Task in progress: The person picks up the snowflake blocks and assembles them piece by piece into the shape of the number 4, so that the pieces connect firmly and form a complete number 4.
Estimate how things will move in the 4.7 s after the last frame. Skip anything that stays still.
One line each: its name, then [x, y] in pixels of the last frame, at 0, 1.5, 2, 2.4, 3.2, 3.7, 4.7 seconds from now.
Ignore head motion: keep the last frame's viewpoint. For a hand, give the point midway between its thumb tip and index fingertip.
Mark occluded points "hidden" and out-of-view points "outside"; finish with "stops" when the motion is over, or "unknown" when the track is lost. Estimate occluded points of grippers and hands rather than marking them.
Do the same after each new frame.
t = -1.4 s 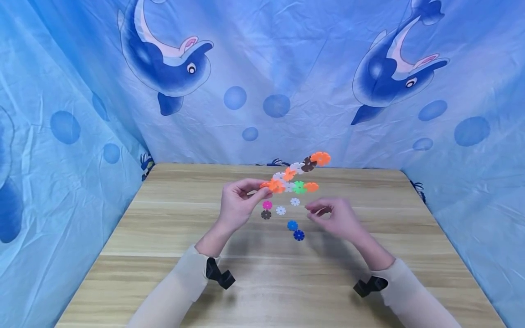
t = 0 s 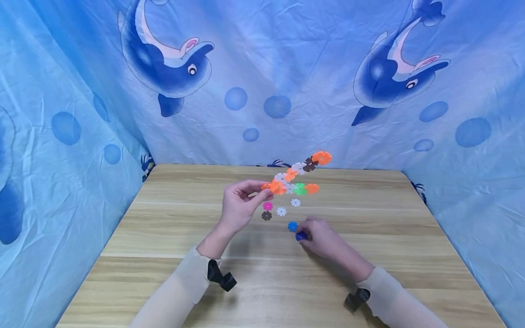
dark blue snowflake block: [300, 237] [327, 191] [324, 193] [323, 195] [323, 194] [323, 195] [320, 197]
right hand: [294, 240] [324, 188] [321, 191] [319, 192] [320, 192] [319, 194] [314, 194]

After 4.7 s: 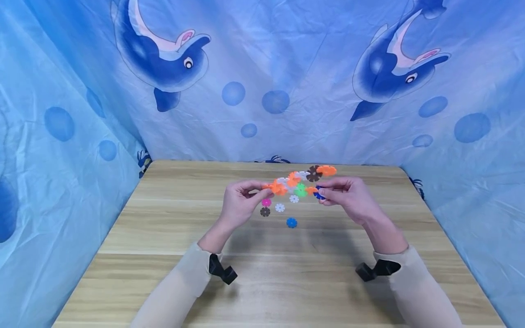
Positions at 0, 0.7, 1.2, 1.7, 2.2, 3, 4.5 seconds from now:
multicolored snowflake block assembly: [295, 184] [285, 172] [286, 173] [288, 174] stops
dark blue snowflake block: [319, 193] [315, 178] [316, 180] [318, 181] stops
light blue snowflake block: [291, 222] [291, 222] [291, 222] [291, 222] [297, 221] [329, 179] [331, 179]
left hand: [267, 189] [256, 180] [258, 182] [259, 183] [259, 182] [259, 182] [264, 187]
right hand: [313, 190] [295, 206] [284, 224] [284, 225] [294, 223] [328, 176] [330, 176]

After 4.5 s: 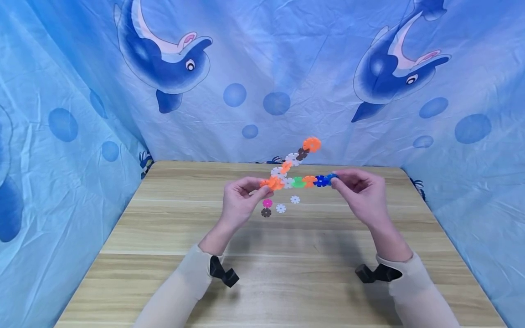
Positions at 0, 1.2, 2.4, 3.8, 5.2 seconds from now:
multicolored snowflake block assembly: [291, 176] [275, 195] [266, 188] [268, 187] [271, 191]
dark blue snowflake block: [321, 181] [294, 172] [281, 160] [283, 159] [285, 165]
light blue snowflake block: [331, 179] [297, 162] [281, 149] [283, 148] [285, 154]
white snowflake block: [281, 209] hidden hidden [294, 187] [294, 178]
left hand: [265, 187] [281, 199] [271, 191] [273, 186] [275, 183]
right hand: [330, 177] [306, 168] [279, 216] [288, 188] [291, 179]

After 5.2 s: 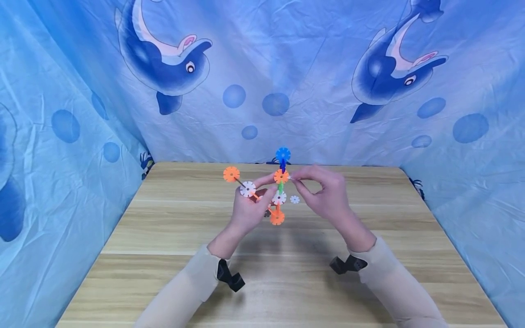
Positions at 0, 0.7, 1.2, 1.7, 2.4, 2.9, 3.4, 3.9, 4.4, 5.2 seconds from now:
multicolored snowflake block assembly: [269, 191] [267, 197] [269, 198] [269, 197] [251, 190] [249, 190] [251, 191] [254, 191] [257, 192] [261, 186]
dark blue snowflake block: [283, 166] [281, 175] [282, 178] [283, 173] [267, 166] [265, 166] [268, 166] [271, 169] [273, 169] [277, 160]
light blue snowflake block: [283, 155] [282, 165] [283, 167] [284, 163] [268, 155] [267, 155] [269, 156] [271, 158] [275, 158] [279, 149]
white snowflake block: [292, 179] [289, 187] [290, 190] [290, 187] [277, 178] [275, 178] [277, 179] [280, 180] [282, 181] [287, 175]
white snowflake block: [294, 200] [294, 200] [294, 200] [294, 200] [294, 200] [294, 200] [294, 200] [296, 199] [297, 205] [305, 185]
left hand: [273, 184] [274, 190] [275, 192] [273, 185] [255, 176] [252, 176] [254, 177] [258, 179] [260, 180] [264, 172]
right hand: [288, 179] [286, 191] [287, 194] [286, 189] [294, 185] [287, 190] [288, 195] [287, 199] [289, 207] [294, 184]

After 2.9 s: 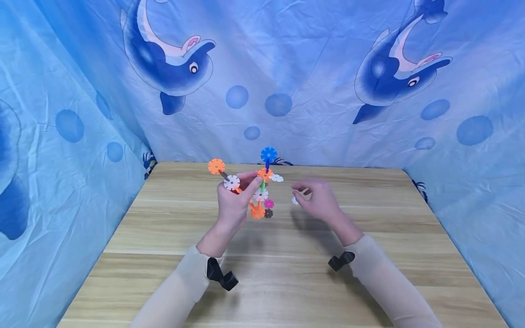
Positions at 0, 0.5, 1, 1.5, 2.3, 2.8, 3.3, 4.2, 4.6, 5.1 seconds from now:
multicolored snowflake block assembly: [251, 190] [254, 191] [257, 191] [259, 192] [263, 186] [267, 188] [270, 193] [270, 197] [272, 194] [271, 192]
dark blue snowflake block: [267, 166] [270, 166] [273, 169] [275, 169] [280, 160] [283, 162] [287, 168] [287, 174] [288, 171] [292, 170]
light blue snowflake block: [269, 155] [272, 156] [274, 158] [277, 158] [282, 149] [285, 151] [287, 157] [289, 163] [290, 160] [295, 160]
white snowflake block: [277, 179] [279, 179] [282, 181] [285, 181] [290, 175] [294, 177] [296, 183] stops
white snowflake block: [295, 200] [295, 200] [298, 200] [300, 205] [309, 186] [317, 181] [315, 184] [313, 190] [316, 187] [313, 185]
left hand: [254, 176] [257, 177] [260, 179] [263, 180] [267, 172] [272, 175] [275, 182] [275, 187] [276, 183] [277, 182]
right hand: [289, 191] [290, 196] [289, 199] [291, 208] [296, 184] [303, 176] [302, 181] stops

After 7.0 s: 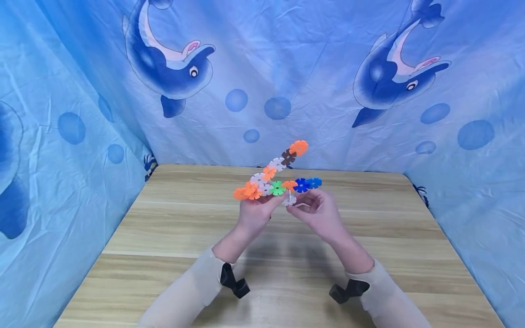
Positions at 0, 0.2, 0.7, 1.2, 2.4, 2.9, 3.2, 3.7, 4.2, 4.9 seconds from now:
multicolored snowflake block assembly: [274, 181] [273, 181] [274, 182] [278, 184] [278, 184] [278, 184] [277, 183] [278, 183] [282, 185] [285, 188]
brown snowflake block: hidden hidden hidden hidden [273, 222] [286, 218] [308, 202] [324, 171] [308, 178] [302, 184]
left hand: [280, 185] [278, 183] [279, 187] [283, 190] [282, 188] [282, 188] [282, 188] [282, 189] [285, 188] [289, 192]
right hand: [285, 205] [281, 207] [263, 211] [253, 218] [261, 218] [275, 223] [295, 206] [321, 168] [306, 176] [300, 183]

